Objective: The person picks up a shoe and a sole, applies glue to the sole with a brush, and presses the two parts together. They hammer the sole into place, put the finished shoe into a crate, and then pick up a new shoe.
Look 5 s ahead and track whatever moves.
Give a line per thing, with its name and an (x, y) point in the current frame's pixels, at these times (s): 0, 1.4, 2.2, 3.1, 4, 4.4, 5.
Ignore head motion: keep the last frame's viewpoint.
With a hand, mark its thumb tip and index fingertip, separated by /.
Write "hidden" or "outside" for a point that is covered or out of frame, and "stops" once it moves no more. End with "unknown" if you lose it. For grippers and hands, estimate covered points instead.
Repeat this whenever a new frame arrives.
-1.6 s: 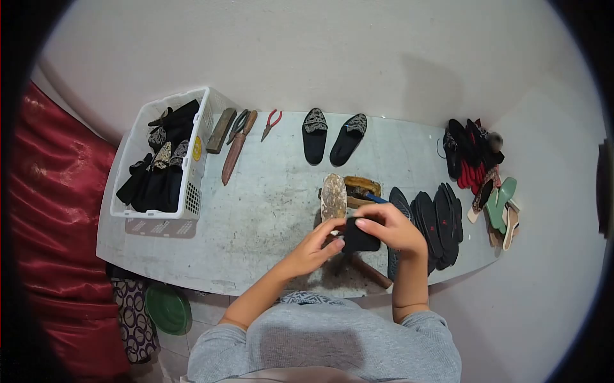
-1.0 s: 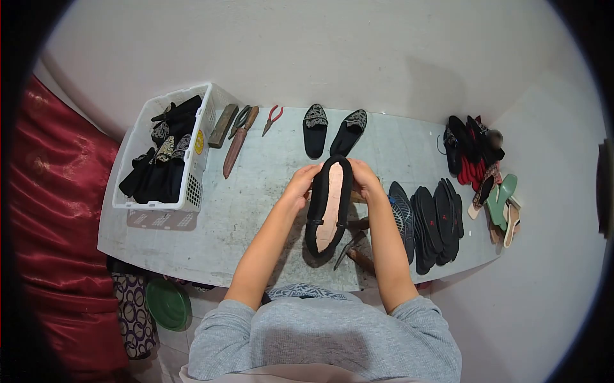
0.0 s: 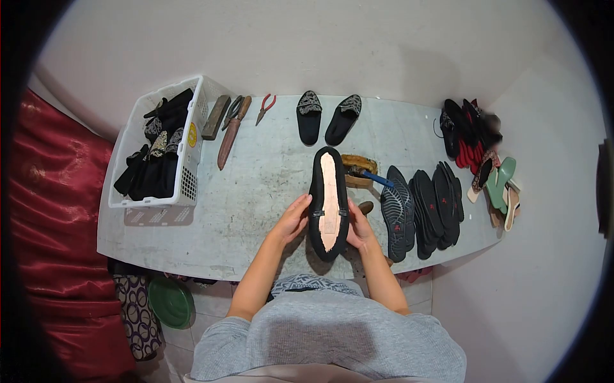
black rubber sole: hidden hidden (459, 198) (457, 204) (427, 218) stops
left hand: (311, 195)/(320, 194) (357, 258)/(365, 242) (429, 226)/(432, 214) (419, 225)/(419, 216) (416, 206)/(413, 200) (421, 201)/(414, 192) (424, 198)/(418, 191)
right hand: (349, 200)/(334, 194) (366, 271)/(374, 249) (456, 201)/(462, 194) (455, 196)/(463, 197) (434, 235)/(430, 215) (430, 228)/(426, 211) (434, 227)/(428, 214)

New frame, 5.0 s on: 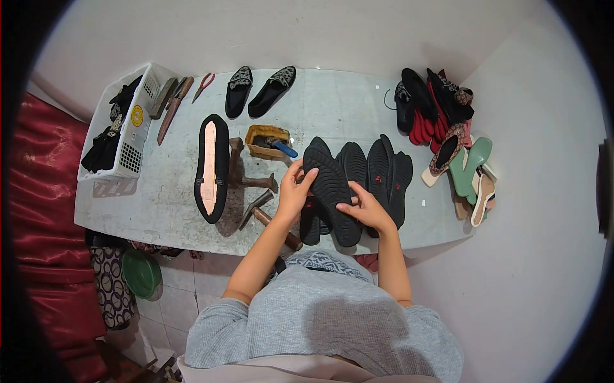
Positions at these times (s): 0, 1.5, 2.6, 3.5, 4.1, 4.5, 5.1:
black rubber sole: (332, 194) (258, 182) (186, 181) (178, 183) (174, 184) (170, 183) (161, 180)
blue-handled glue brush: (279, 146) (279, 146) (274, 132) (198, 148) (190, 156) (180, 170) (178, 172)
left hand: (316, 169)/(313, 160) (241, 168)/(246, 153) (163, 167)/(200, 157) (150, 164)/(192, 162) (146, 165)/(188, 171) (144, 163)/(183, 165) (137, 164)/(169, 168)
right hand: (339, 207)/(339, 191) (288, 210)/(277, 190) (266, 136)/(269, 128) (188, 163)/(176, 149) (179, 178)/(167, 158) (170, 188)/(157, 174) (166, 194)/(156, 180)

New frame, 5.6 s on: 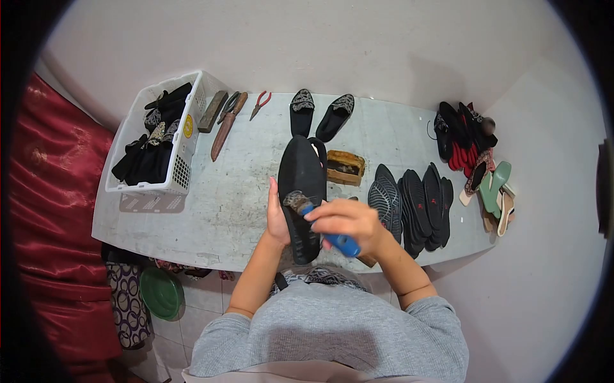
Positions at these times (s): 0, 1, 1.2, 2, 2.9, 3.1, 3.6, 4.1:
black rubber sole: (301, 196) (302, 196) (298, 196) (303, 199) (305, 203) stops
blue-handled glue brush: (322, 223) (328, 220) (349, 201) (358, 185) (337, 204) (347, 186) (355, 175) (368, 170)
left hand: (265, 178)/(313, 173) (267, 179)/(319, 183) (265, 180)/(317, 180) (269, 181)/(321, 183) (277, 181)/(324, 185) (279, 185)/(325, 191) (275, 182)/(323, 192) (282, 184)/(324, 194)
right hand: (320, 239)/(317, 225) (327, 239)/(324, 227) (346, 214)/(344, 197) (355, 201)/(357, 185) (336, 221)/(331, 207) (345, 202)/(342, 188) (355, 182)/(356, 171) (366, 178)/(369, 168)

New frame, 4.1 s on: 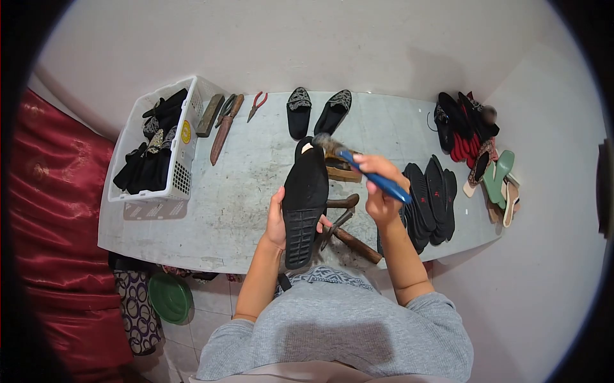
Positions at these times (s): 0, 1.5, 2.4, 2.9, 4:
black rubber sole: (304, 206) (304, 208) (295, 200) stops
blue-handled glue brush: (363, 168) (344, 178) (330, 185) (325, 207) (340, 182)
left hand: (278, 186)/(321, 193) (279, 187)/(320, 197) (264, 183)/(316, 186) (257, 181)/(304, 174) (256, 183)/(309, 184)
right hand: (361, 177)/(363, 166) (345, 186)/(342, 173) (327, 201)/(327, 186) (325, 222)/(320, 209) (342, 194)/(344, 180)

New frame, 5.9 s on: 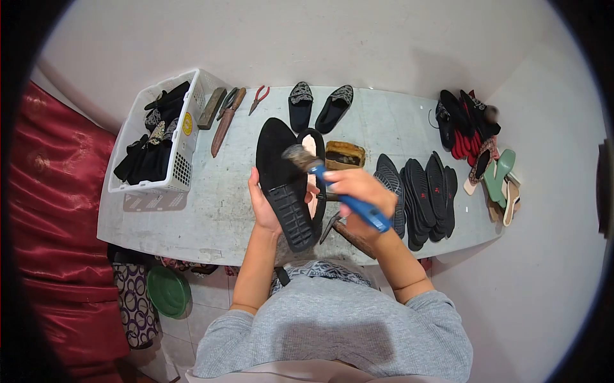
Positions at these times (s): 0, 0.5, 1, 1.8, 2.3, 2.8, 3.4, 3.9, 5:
black rubber sole: (284, 185) (273, 166) (290, 168) (281, 165) (276, 161) (270, 161) (286, 160) (276, 152) (271, 161)
blue-handled glue brush: (337, 188) (305, 212) (329, 189) (327, 209) (325, 223) (322, 227) (345, 203) (337, 216) (330, 230)
left hand: (247, 167)/(301, 164) (235, 160)/(294, 159) (261, 156)/(303, 142) (248, 150)/(297, 131) (241, 145)/(287, 120) (232, 142)/(273, 115) (260, 147)/(292, 130) (246, 145)/(277, 118) (241, 149)/(272, 126)
right hand: (330, 201)/(334, 186) (303, 224)/(301, 207) (322, 190)/(331, 178) (321, 203)/(320, 198) (319, 216)/(320, 214) (316, 221)/(316, 219) (342, 196)/(340, 191) (323, 213)/(325, 207) (325, 223)/(324, 223)

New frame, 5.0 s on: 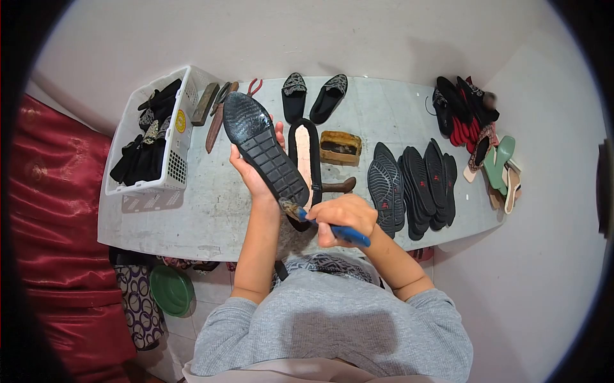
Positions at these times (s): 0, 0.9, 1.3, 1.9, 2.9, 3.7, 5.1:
black rubber sole: (263, 153) (267, 151) (264, 149) (261, 154) (268, 157) (284, 165) (276, 170)
blue-handled glue brush: (324, 223) (332, 223) (331, 223) (340, 205) (342, 216) (339, 205) (336, 206)
left hand: (231, 143)/(263, 117) (237, 144)/(267, 116) (235, 141)/(271, 115) (234, 145)/(260, 118) (238, 152)/(270, 120) (253, 160)/(294, 136) (245, 169)/(280, 142)
right hand: (319, 216)/(318, 216) (324, 219)/(325, 219) (324, 219)/(326, 220) (332, 213)/(337, 206) (337, 212)/(338, 208) (328, 198)/(329, 194) (326, 197)/(327, 195)

